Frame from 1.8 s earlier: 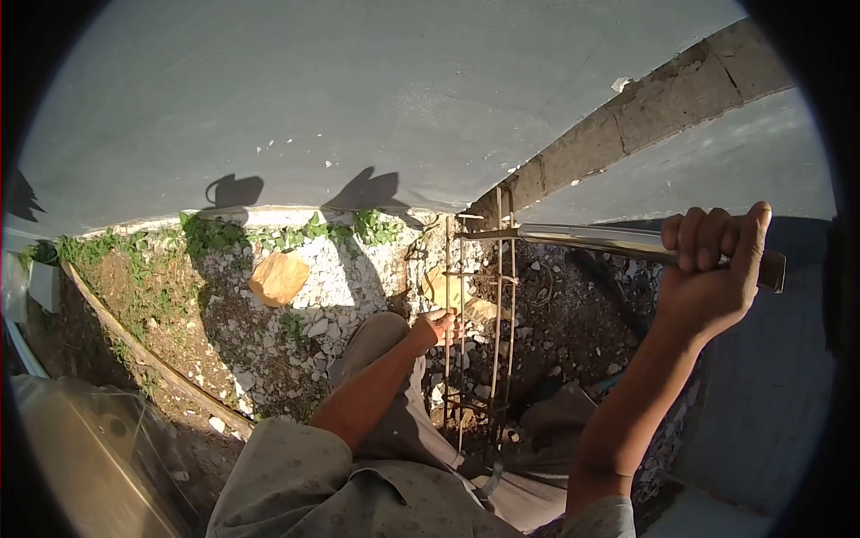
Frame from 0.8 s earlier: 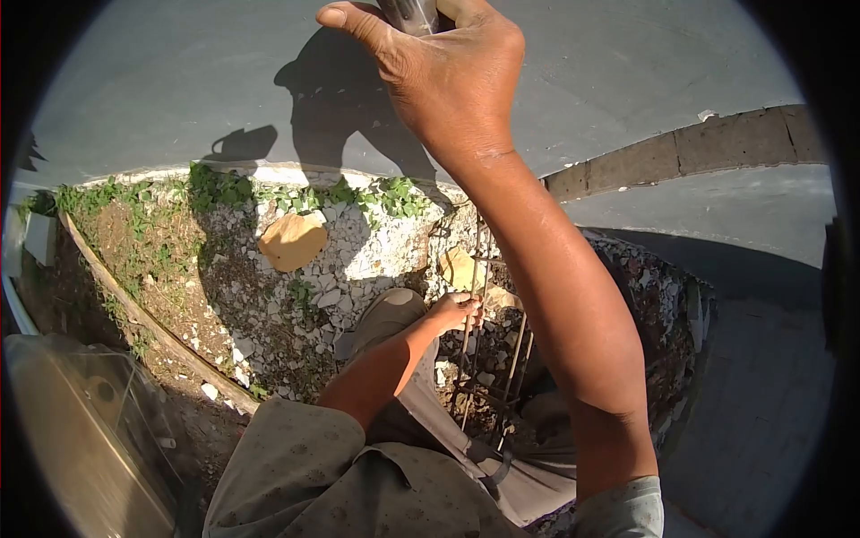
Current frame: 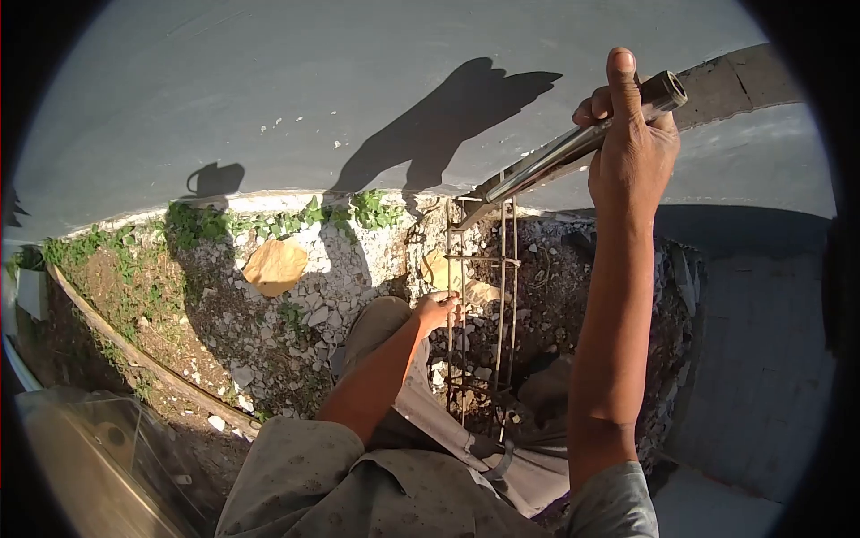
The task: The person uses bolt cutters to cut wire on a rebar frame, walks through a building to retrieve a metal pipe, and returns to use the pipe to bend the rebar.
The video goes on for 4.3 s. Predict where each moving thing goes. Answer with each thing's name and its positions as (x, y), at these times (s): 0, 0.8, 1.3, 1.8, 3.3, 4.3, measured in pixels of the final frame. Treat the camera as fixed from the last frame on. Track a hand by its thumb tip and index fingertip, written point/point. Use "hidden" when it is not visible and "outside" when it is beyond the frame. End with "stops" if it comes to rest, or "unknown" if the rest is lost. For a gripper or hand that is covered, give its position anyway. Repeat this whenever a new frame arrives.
shiny metal pipe with rebar bending bar: (558, 153) (715, 330) (703, 399) (608, 403) (603, 377) (603, 377)
left hand: (457, 299)/(459, 297) (444, 300)/(444, 292) (446, 289)/(444, 292) (455, 282)/(454, 278) (443, 240)/(449, 247) (450, 233)/(466, 242)
right hand: (617, 56)/(604, 86) (781, 340)/(771, 332) (744, 364)/(738, 364) (640, 355)/(642, 353) (630, 350)/(639, 341) (490, 361)/(509, 368)

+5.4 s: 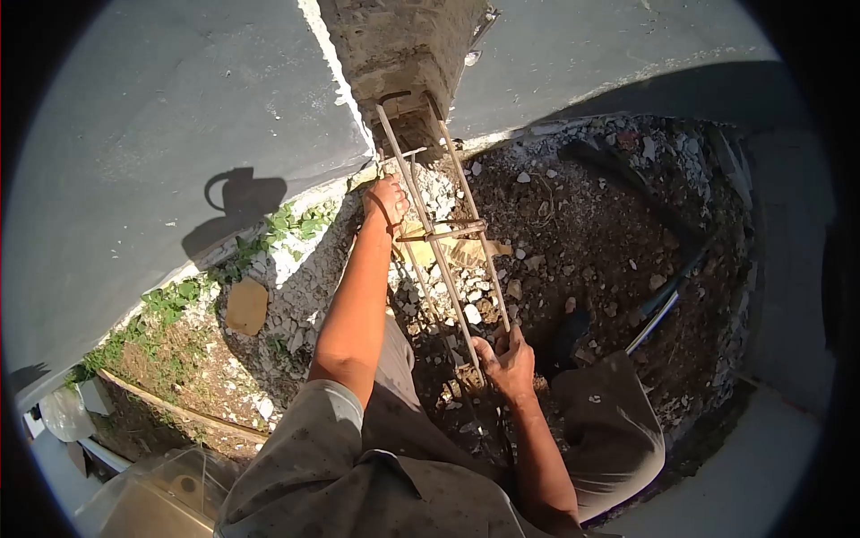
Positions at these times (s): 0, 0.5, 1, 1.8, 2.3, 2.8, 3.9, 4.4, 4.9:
shiny metal pipe with rebar bending bar: (653, 323) (653, 323) (653, 323) (653, 323) (653, 323) (653, 323) (756, 396) (721, 405) (708, 406)
rusty rebar cage frame: (449, 256) (443, 256) (451, 253) (442, 254) (454, 254) (455, 263) (455, 281) stops
left hand: (391, 175)/(396, 178) (389, 225)/(411, 224) (407, 220)/(428, 217) (399, 219)/(413, 218) (428, 250)/(443, 247) (457, 252)/(459, 260) (419, 266)/(406, 259) (601, 458)/(577, 433) (570, 467)/(545, 473)
right hand: (476, 341)/(501, 344) (498, 331)/(497, 338) (519, 288)/(496, 294) (456, 286)/(459, 301) (463, 284)/(460, 286) (569, 287)/(571, 285) (783, 386)/(784, 383) (777, 363)/(773, 367) (787, 339)/(776, 346)

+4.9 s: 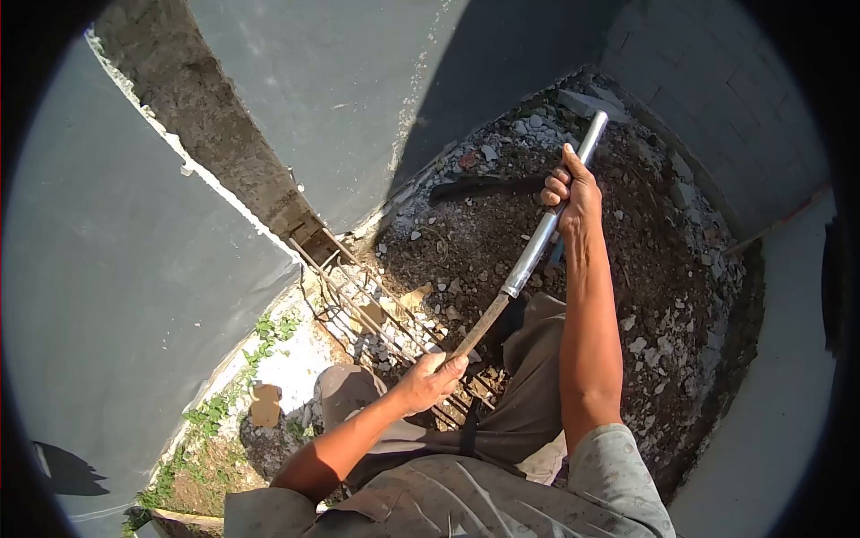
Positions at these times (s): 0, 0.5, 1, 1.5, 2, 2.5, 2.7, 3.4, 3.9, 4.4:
shiny metal pipe with rebar bending bar: (537, 245) (521, 249) (517, 262) (434, 248) (270, 222) (247, 250) (245, 257) (210, 267) (189, 289) (202, 274)
rusty rebar cage frame: (376, 320) (376, 320) (376, 320) (376, 320) (390, 306) (382, 304) stops
left hand: (464, 359)/(457, 379) (450, 364)/(432, 379) (447, 364)/(442, 373) (346, 321)/(347, 324) (422, 335)/(423, 328) (418, 330)/(417, 333) (418, 332)/(417, 334) (407, 326)/(410, 328) (400, 322)/(397, 319) (406, 328)/(410, 322)
right hand: (572, 146)/(569, 161) (571, 169)/(559, 183) (582, 166)/(570, 175) (558, 111)/(536, 157) (255, 138)/(273, 165) (216, 197)/(233, 209) (210, 200)/(228, 213) (167, 208)/(193, 222) (141, 245)/(166, 254) (154, 219)/(179, 232)

